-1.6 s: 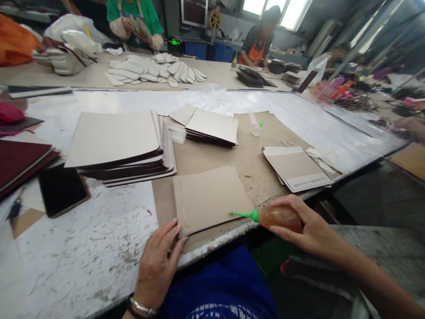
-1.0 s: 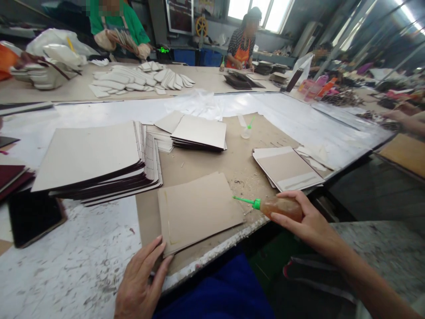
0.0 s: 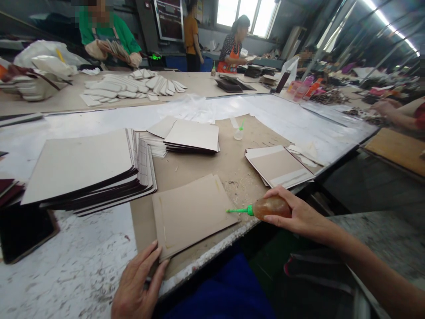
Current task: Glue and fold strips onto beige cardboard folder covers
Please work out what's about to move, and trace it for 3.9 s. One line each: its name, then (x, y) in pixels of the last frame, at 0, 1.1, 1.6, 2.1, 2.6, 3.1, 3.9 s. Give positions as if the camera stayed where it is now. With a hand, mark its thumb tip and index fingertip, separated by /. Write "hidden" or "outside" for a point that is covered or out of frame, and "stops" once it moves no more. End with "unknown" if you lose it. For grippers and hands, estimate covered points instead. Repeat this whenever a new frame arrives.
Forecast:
amber glue bottle with green nozzle: (269, 208) (269, 202) (235, 170) (239, 176) stops
left hand: (164, 267)/(162, 250) (162, 268)/(161, 251) (158, 241)/(159, 235) (158, 246)/(159, 235) (154, 251)/(151, 234) (159, 247)/(156, 241) (164, 241)/(161, 252)
right hand: (266, 216)/(266, 201) (278, 188)/(260, 191) (231, 174)/(238, 165) (239, 207)/(233, 204) (234, 210)/(227, 205) (237, 211)/(229, 207) (235, 204)/(227, 201)

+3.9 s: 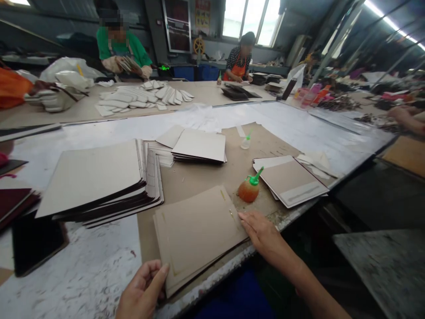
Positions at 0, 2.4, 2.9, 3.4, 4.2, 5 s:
amber glue bottle with green nozzle: (248, 190) (217, 256) (231, 247) (214, 229) (193, 214) (200, 226)
beige cardboard sheet: (197, 233) outside stops
right hand: (244, 222)/(235, 217) (222, 267)/(219, 233) (220, 261)/(225, 229) (209, 243)/(218, 218) (191, 223)/(191, 204) (195, 234)/(197, 215)

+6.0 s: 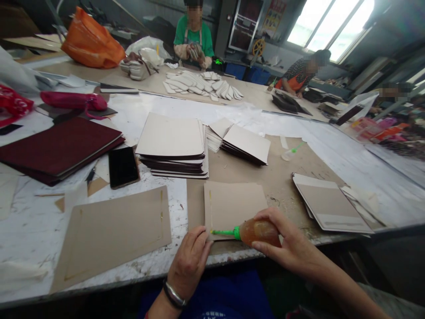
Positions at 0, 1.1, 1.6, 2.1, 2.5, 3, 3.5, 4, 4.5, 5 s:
amber glue bottle with green nozzle: (257, 233) (327, 248) (301, 205) (322, 233) (315, 222) (309, 239) (257, 221) (298, 203) (287, 200) (287, 200)
right hand: (255, 242)/(254, 224) (326, 255)/(325, 238) (298, 205)/(302, 198) (321, 239)/(319, 226) (315, 229)/(315, 215) (315, 234)/(300, 221) (256, 228)/(255, 209) (298, 205)/(295, 195) (294, 212)/(296, 208) (279, 229)/(273, 219)

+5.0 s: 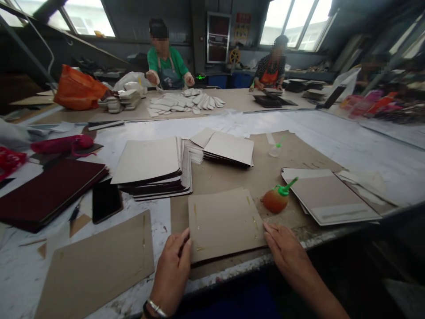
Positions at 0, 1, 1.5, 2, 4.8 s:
beige cardboard sheet: (224, 222) (224, 223) (220, 221) (221, 224) (295, 147)
left hand: (191, 239)/(192, 228) (184, 245)/(180, 233) unknown
right hand: (267, 235)/(261, 224) (271, 233)/(262, 235) (269, 253)/(262, 239) (264, 246)/(264, 240) (322, 154)/(322, 154)

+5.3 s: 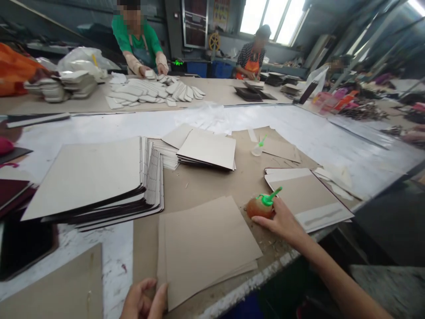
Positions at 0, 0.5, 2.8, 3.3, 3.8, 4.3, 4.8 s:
amber glue bottle with green nozzle: (260, 207) (243, 281) hidden hidden outside (260, 244) (270, 254)
beige cardboard sheet: (208, 245) (208, 245) (243, 239) (191, 269) (190, 261) (190, 261) (202, 251)
right hand: (253, 215)/(261, 205) (238, 294)/(235, 254) (197, 197)/(202, 195) (138, 245)/(130, 252) outside/(189, 271) (255, 259)/(265, 231) (266, 268)/(275, 238)

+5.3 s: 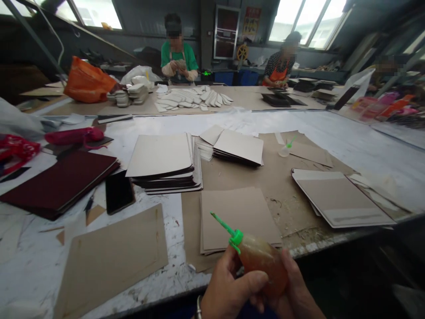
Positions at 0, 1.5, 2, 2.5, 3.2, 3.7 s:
amber glue bottle with green nozzle: (262, 262) (239, 202) (236, 197) (242, 213) (252, 237) (288, 240)
left hand: (267, 275)/(261, 248) (201, 254)/(204, 241) (201, 254)/(204, 241) (201, 254)/(204, 241) (202, 255)/(204, 244) (203, 256)/(206, 245)
right hand: (279, 250)/(248, 257) (234, 208)/(242, 195) (230, 202)/(238, 191) (235, 220)/(242, 207) (246, 246)/(250, 229) (283, 249)/(284, 232)

